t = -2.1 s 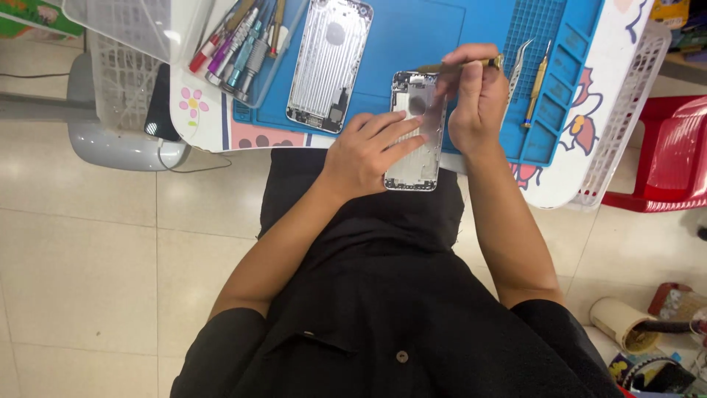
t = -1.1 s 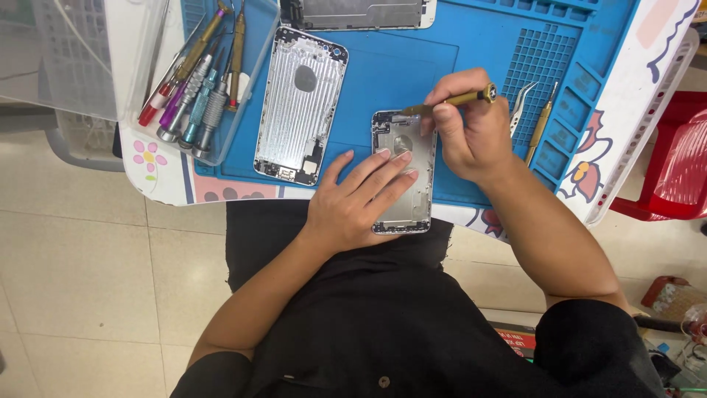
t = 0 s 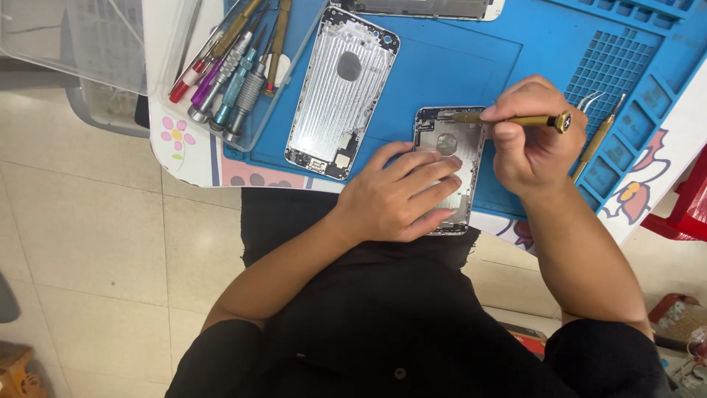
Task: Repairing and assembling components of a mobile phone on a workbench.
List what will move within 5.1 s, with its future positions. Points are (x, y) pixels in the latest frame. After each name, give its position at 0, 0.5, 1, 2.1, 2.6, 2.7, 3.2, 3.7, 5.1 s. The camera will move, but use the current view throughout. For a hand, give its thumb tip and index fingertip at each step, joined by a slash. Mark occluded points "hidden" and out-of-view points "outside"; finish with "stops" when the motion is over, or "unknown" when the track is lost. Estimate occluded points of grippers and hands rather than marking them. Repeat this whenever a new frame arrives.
gold precision screwdriver: (508, 119) (496, 124) (494, 117) (497, 109) (491, 110) (491, 111) (447, 136) (459, 142) (471, 132)
left hand: (448, 215)/(454, 182) (446, 209)/(456, 184) (446, 211)/(452, 187) (429, 195)/(446, 177) stops
right hand: (501, 118)/(503, 105) (473, 132)/(483, 110) (479, 120)/(486, 103) (485, 110)/(519, 90) (482, 111)/(517, 93) (480, 109)/(515, 91) (447, 128)/(469, 125) (433, 138)/(488, 149) (452, 117)/(483, 122)

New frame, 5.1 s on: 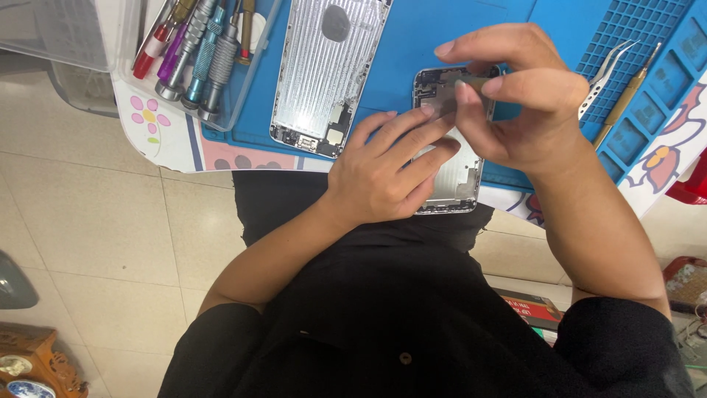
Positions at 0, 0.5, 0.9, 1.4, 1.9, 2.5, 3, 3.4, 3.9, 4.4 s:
gold precision screwdriver: (477, 85) (481, 81) (481, 84) (492, 80) (522, 67) (523, 41) (533, 69) (527, 33) hidden hidden
right hand: (455, 70)/(492, 70) (456, 72)/(498, 69) (445, 83)/(501, 79) (468, 78)/(519, 62) (487, 69)/(552, 46) (502, 44)/(546, 36) (522, 77)/(527, 56) (550, 55)/(525, 25) (543, 63)/(507, 13) (552, 54)/(542, 43)

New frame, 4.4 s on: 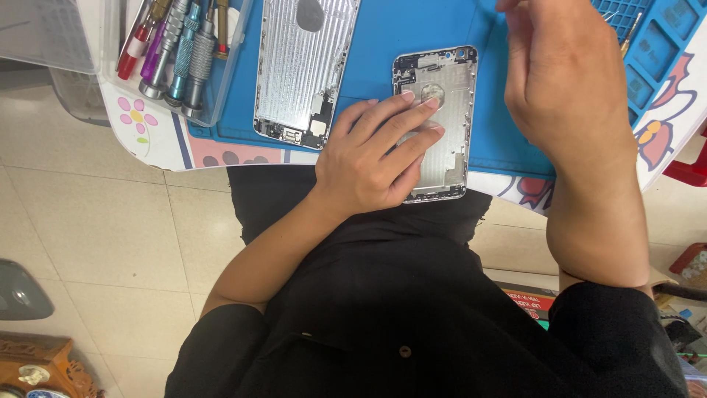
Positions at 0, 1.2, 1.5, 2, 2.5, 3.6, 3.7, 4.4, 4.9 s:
gold precision screwdriver: hidden (488, 43) (473, 50) (471, 51) (452, 81) (427, 76) (426, 70) (445, 62) (448, 76)
right hand: (529, 32)/(517, 22) (472, 51)/(465, 43) (450, 55)/(448, 50) (443, 57)/(445, 52) (403, 74)/(417, 60) (422, 68)/(434, 75) (430, 71)/(433, 77) (433, 58)/(446, 60) (434, 70)/(444, 88)

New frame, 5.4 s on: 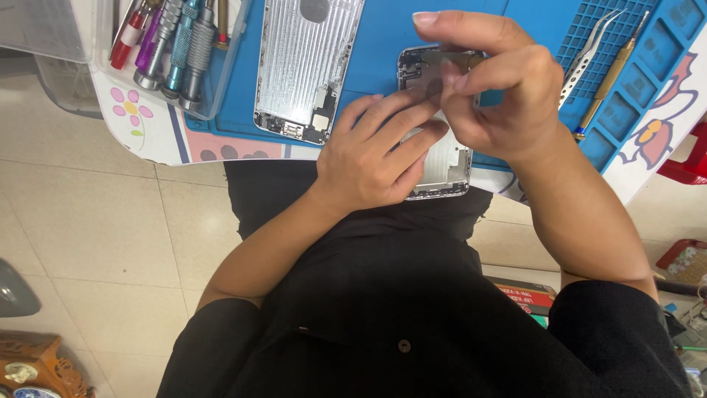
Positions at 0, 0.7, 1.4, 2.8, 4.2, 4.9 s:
gold precision screwdriver: (464, 60) (463, 66) hidden (537, 8) outside outside
right hand: (444, 50)/(468, 64) (447, 64)/(460, 68) outside (525, 17)/outside (535, 22)/outside (532, 24)/(526, 4)

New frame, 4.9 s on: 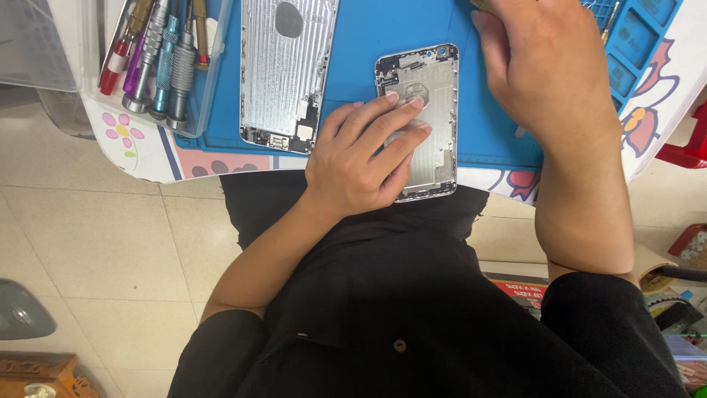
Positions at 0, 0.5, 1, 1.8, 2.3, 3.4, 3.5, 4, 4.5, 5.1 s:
gold precision screwdriver: (484, 6) (487, 9) (491, 12) (501, 8) (466, 73) (456, 57) (453, 58) (452, 59) (428, 86) (428, 92)
right hand: (497, 28)/(487, 11) (498, 27)/(490, 9) (499, 27)/(493, 5) (499, 21)/outside (450, 58)/(442, 43) (430, 64)/(426, 64) (428, 64)/(425, 67) (425, 67)/(422, 67) (388, 90)/(393, 65) (396, 117)/(415, 94)

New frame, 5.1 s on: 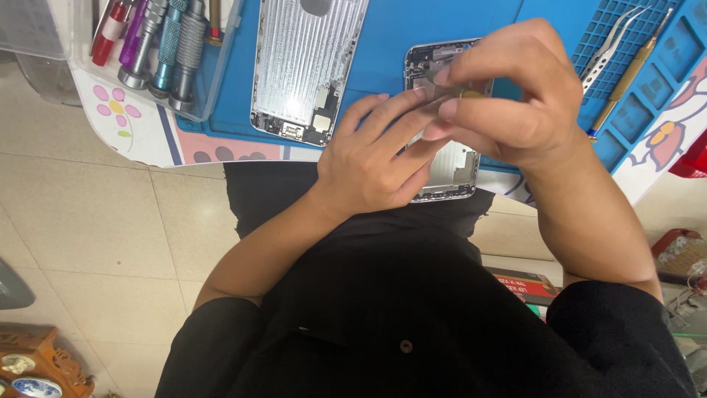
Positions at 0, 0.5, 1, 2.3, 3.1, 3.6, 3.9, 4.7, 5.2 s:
gold precision screwdriver: (462, 95) (460, 99) (457, 80) (455, 81) (450, 82) (451, 80) (452, 77) (517, 19) hidden
right hand: (421, 119)/(449, 98) (418, 124)/(432, 114) (429, 98)/(445, 97) (439, 81)/(447, 92) (424, 87)/(449, 91) (446, 76)/(464, 79) (423, 90)/(468, 83) (498, 30)/outside outside

